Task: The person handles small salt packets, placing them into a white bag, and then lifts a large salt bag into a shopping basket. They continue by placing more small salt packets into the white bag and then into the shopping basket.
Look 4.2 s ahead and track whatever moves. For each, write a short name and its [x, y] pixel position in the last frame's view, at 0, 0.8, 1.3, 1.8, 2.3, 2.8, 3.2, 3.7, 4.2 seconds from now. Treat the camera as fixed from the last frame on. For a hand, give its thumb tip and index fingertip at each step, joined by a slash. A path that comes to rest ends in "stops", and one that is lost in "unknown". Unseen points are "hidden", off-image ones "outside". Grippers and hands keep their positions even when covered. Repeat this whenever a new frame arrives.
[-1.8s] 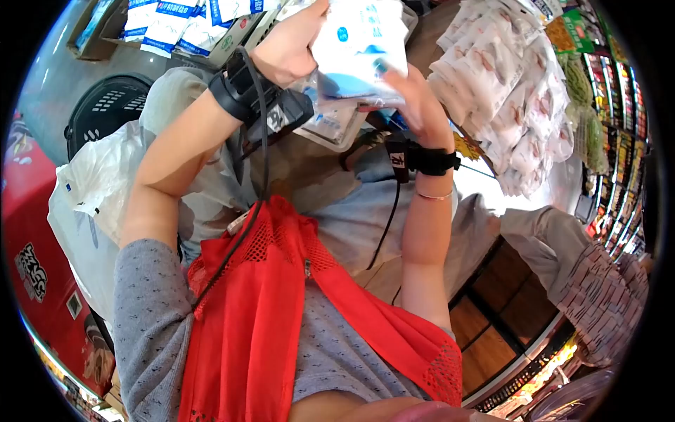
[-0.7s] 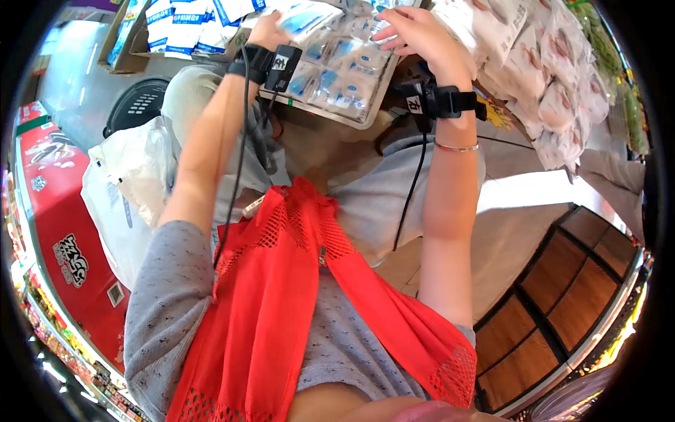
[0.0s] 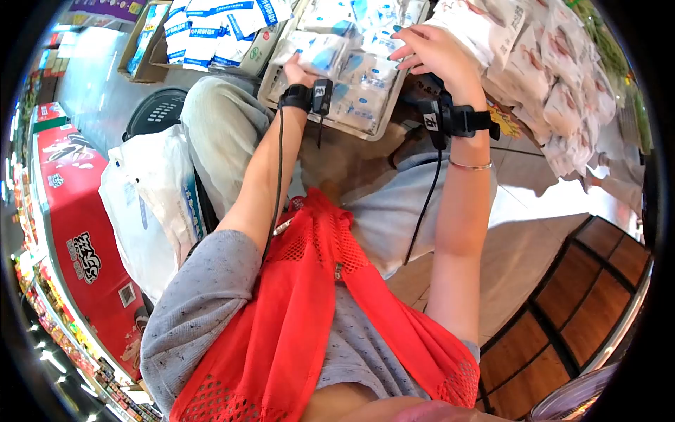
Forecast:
small white and blue salt packet: hidden [369, 5] [390, 9] [411, 11] outside outside [300, 19] [309, 10] [250, 3]
right hand: [400, 30]/[395, 38] [384, 45]/[390, 64] [386, 64]/[394, 71] [382, 63]/[388, 67] [375, 15]/[353, 23] [380, 7]/[377, 12] [359, 21]/[360, 19] [396, 10]/[397, 38] outside

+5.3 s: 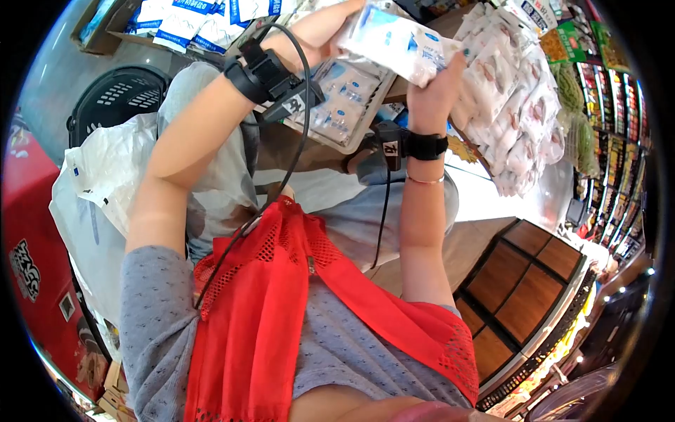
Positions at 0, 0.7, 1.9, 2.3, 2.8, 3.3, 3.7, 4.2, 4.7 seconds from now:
small white and blue salt packet: [399, 44] [390, 47] [356, 73] [356, 70] [374, 62] [374, 62] hidden hidden hidden
small white and blue salt packet: hidden hidden hidden [377, 16] [377, 11] [374, 24] [395, 59] [407, 68] [383, 59]
left hand: [368, 1]/[387, 16] [393, 41]/[374, 28] [348, 77]/[348, 55] [352, 75]/[349, 52] [373, 12]/outside [373, 8]/[364, 10] [385, 87]/[396, 77] [379, 32]/[387, 47] [368, 44]/[359, 43]
right hand: [443, 53]/[438, 41] [439, 39]/[420, 39] [349, 80]/[364, 69] [351, 76]/[366, 67] [348, 70]/[373, 55] [389, 51]/[372, 51] [449, 43]/[405, 26] [446, 74]/[423, 46] [447, 71]/[418, 47]

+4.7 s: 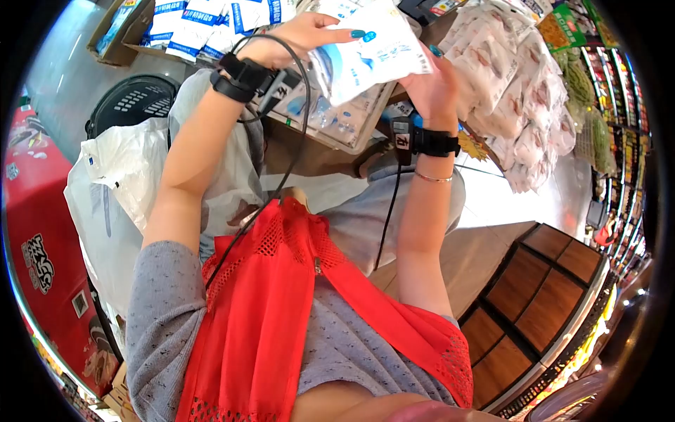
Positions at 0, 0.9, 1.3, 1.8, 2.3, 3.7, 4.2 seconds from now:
small white and blue salt packet: [369, 51] [374, 46] [376, 47] [383, 53] [380, 54] [348, 97] [341, 118]
left hand: [352, 38]/[348, 40] outside/[332, 11] outside/[340, 14] [359, 29]/[372, 39] [358, 24]/[365, 38] [338, 56]/[321, 67] [340, 111]/[324, 105]
right hand: [431, 54]/[403, 36] [420, 49]/[403, 43] [425, 54]/[411, 47] [439, 52]/[417, 38] [440, 54]/[427, 79] [374, 82]/[369, 87] [332, 113]/[349, 88]

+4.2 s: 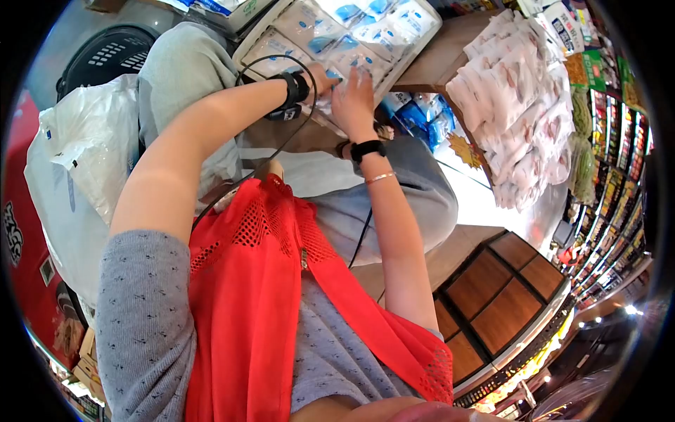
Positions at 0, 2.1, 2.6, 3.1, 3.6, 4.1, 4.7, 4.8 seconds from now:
small white and blue salt packet: [337, 97] [340, 78] stops
large white woven sack: [82, 169] [82, 169] [82, 169] [154, 159] [159, 170] [130, 164] [126, 168] [127, 169]
left hand: [338, 89]/[321, 78] [19, 245]/[22, 236] [134, 142]/[129, 143] [179, 99]/[159, 100] [183, 81]/[156, 89] [177, 85]/[154, 89] [171, 99]/[154, 100] [169, 101]/[153, 101]
right hand: [331, 91]/[355, 67] [317, 93]/[332, 82] [329, 86]/[342, 74] [345, 99]/[355, 91] [345, 99]/[352, 92] [344, 100]/[350, 93] [335, 88]/[340, 82] [334, 87]/[339, 81]

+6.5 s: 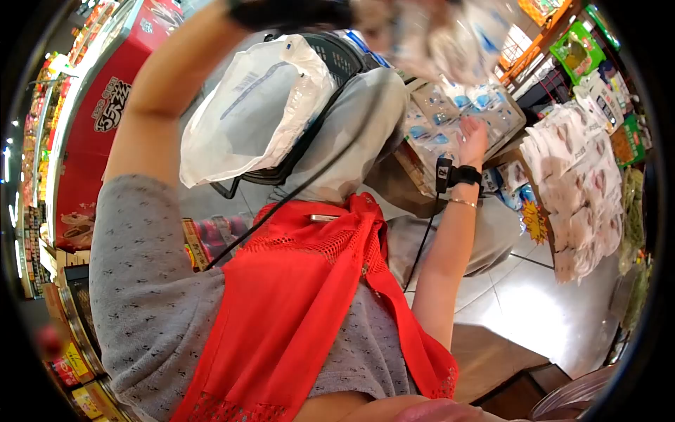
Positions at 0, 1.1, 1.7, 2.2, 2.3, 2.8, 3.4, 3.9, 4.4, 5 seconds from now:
small white and blue salt packet: [464, 40] hidden [452, 122] [483, 81] [489, 86] [499, 90] [495, 87] [494, 96] [479, 94] [479, 126]
small white and blue salt packet: [420, 44] hidden hidden [467, 107] stops
left hand: [468, 30]/[453, 22] [449, 150]/[452, 136] [449, 132]/[447, 123] [484, 54]/[487, 67] [490, 63]/[486, 76] [497, 68]/[481, 74] [482, 56]/[475, 72] [489, 113]/[500, 87] [473, 72]/[485, 89] [474, 91]/[467, 100]
right hand: [487, 120]/[475, 115] [457, 147]/[453, 153] [475, 142]/[466, 146] [499, 93]/[481, 89] [507, 93]/[491, 86] [518, 96]/[512, 95] [529, 99]/[519, 101] [518, 87]/[512, 91] [491, 92]/[486, 97] [487, 115]/[479, 120]

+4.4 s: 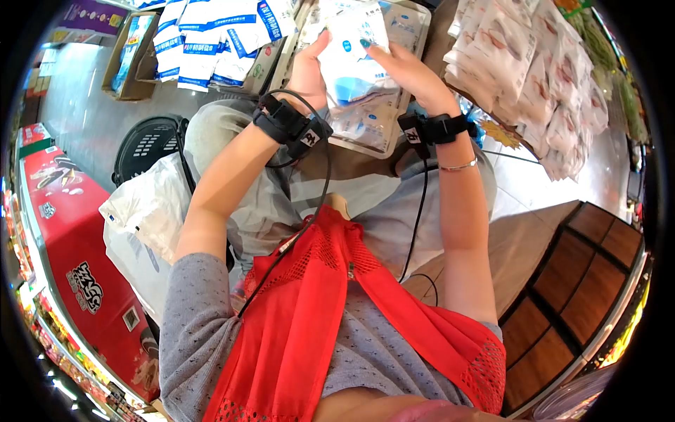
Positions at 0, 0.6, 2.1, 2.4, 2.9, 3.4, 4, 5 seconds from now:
small white and blue salt packet: [354, 55] [378, 92] [379, 87] [383, 91] [357, 65] [322, 113] [304, 107] [303, 106]
left hand: [329, 34]/[359, 38] [347, 50]/[346, 65] [365, 88]/[388, 107] [367, 86]/[408, 107] [335, 45]/[352, 38] [302, 106]/[316, 97] [313, 121]/[293, 113] [331, 117]/[315, 91]
right hand: [369, 47]/[366, 48] [382, 78]/[376, 82] [403, 69]/[398, 81] [418, 65]/[411, 72] [395, 63]/[387, 67] [337, 99]/[338, 100] [335, 101]/[326, 91] [339, 80]/[342, 78]

